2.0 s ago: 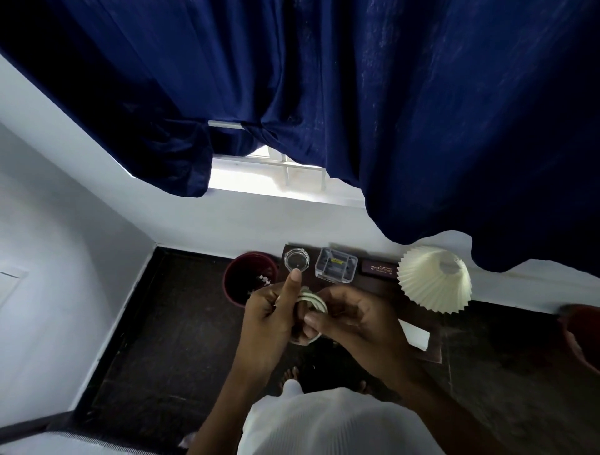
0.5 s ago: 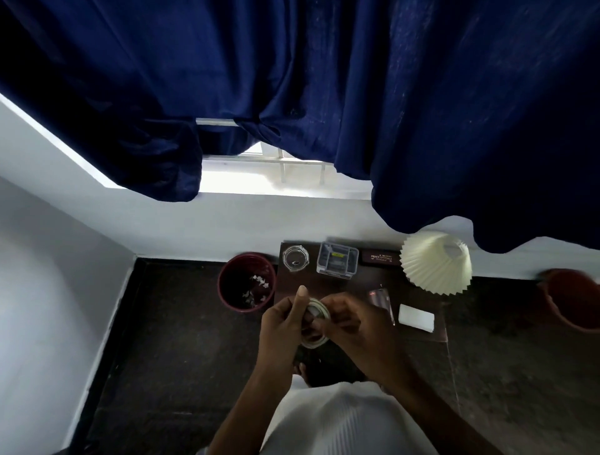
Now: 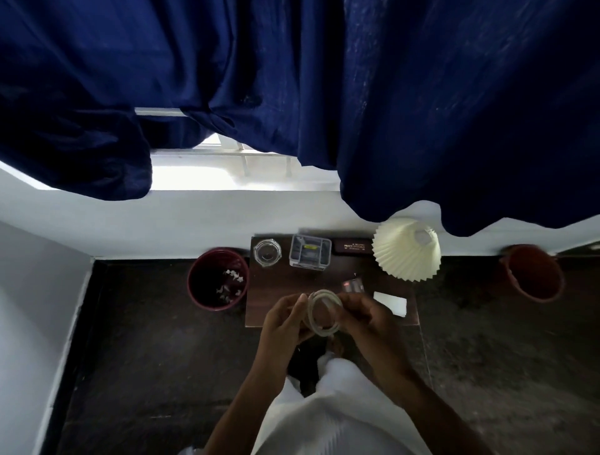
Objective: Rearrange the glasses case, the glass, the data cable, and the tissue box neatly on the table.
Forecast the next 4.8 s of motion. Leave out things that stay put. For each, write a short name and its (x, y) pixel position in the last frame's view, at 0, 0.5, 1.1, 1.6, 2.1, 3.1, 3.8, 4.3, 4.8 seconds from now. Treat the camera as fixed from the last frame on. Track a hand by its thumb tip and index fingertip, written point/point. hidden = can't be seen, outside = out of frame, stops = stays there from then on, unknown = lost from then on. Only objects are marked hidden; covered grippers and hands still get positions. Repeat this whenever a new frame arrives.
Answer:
coiled white data cable: (324, 313) (354, 270) stops
folded white tissues: (391, 304) (391, 304) (391, 304) (391, 304) (391, 304) (391, 304) (391, 304) (387, 303) (380, 314)
left hand: (303, 300)/(312, 302) (344, 269)/(343, 265) (346, 260)/(344, 258) (345, 265)/(347, 260) (343, 268)/(344, 263) (292, 246)/(289, 242) (293, 249)/(290, 242) (373, 293)/(376, 288) (368, 289)/(374, 288)
right hand: (329, 306)/(331, 300) (357, 270)/(359, 270) (358, 266)/(361, 266) (360, 267)/(363, 269) (361, 270)/(365, 269) (322, 252)/(323, 244) (336, 259)/(338, 253) (390, 293)/(393, 292) (384, 314)/(390, 302)

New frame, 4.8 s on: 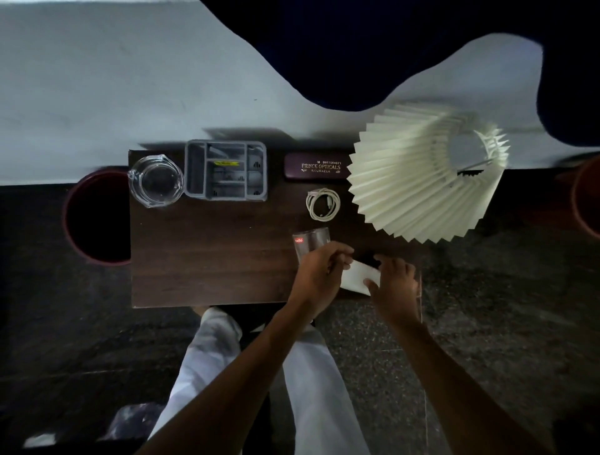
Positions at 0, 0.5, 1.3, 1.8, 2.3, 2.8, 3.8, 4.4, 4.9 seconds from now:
clear drinking glass: (311, 246) (311, 246) (311, 246) (311, 246) (311, 246) (311, 246) (321, 258) (277, 265) (138, 228)
folded white tissues: (361, 278) (348, 281) (271, 176) (274, 167) (257, 157) stops
left hand: (338, 253)/(349, 250) (297, 266)/(301, 259) (255, 189)/(247, 171) (252, 185)/(252, 177) (242, 188)/(251, 167) (243, 205)/(250, 189) (301, 247)/(303, 240) (255, 251)/(266, 246) (115, 221)/(138, 207)
right hand: (366, 283)/(378, 262) (344, 290)/(355, 278) (261, 166)/(260, 155) (252, 165)/(258, 127) (260, 182)/(262, 155) (279, 204)/(276, 180) (303, 256)/(333, 227) (262, 275)/(295, 227) (145, 249)/(159, 195)

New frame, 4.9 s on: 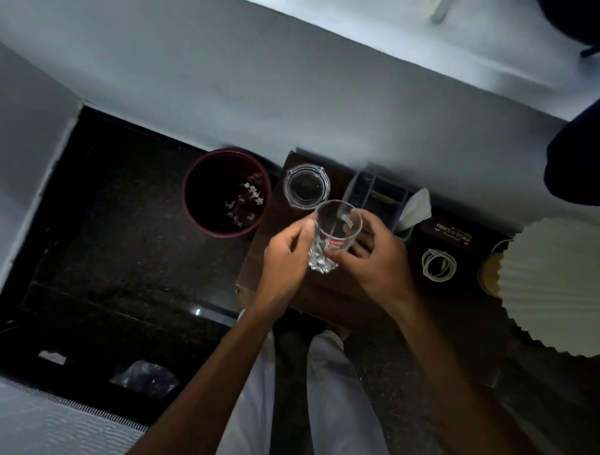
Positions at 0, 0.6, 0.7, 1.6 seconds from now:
clear drinking glass: (332, 236) (310, 172) (311, 170) (306, 174)
left hand: (311, 221)/(321, 214) (292, 171)/(303, 164) (294, 169)/(302, 160) (289, 175)/(297, 164)
right hand: (324, 254)/(346, 212) (298, 190)/(327, 159) (301, 188)/(329, 159) (298, 193)/(324, 168)

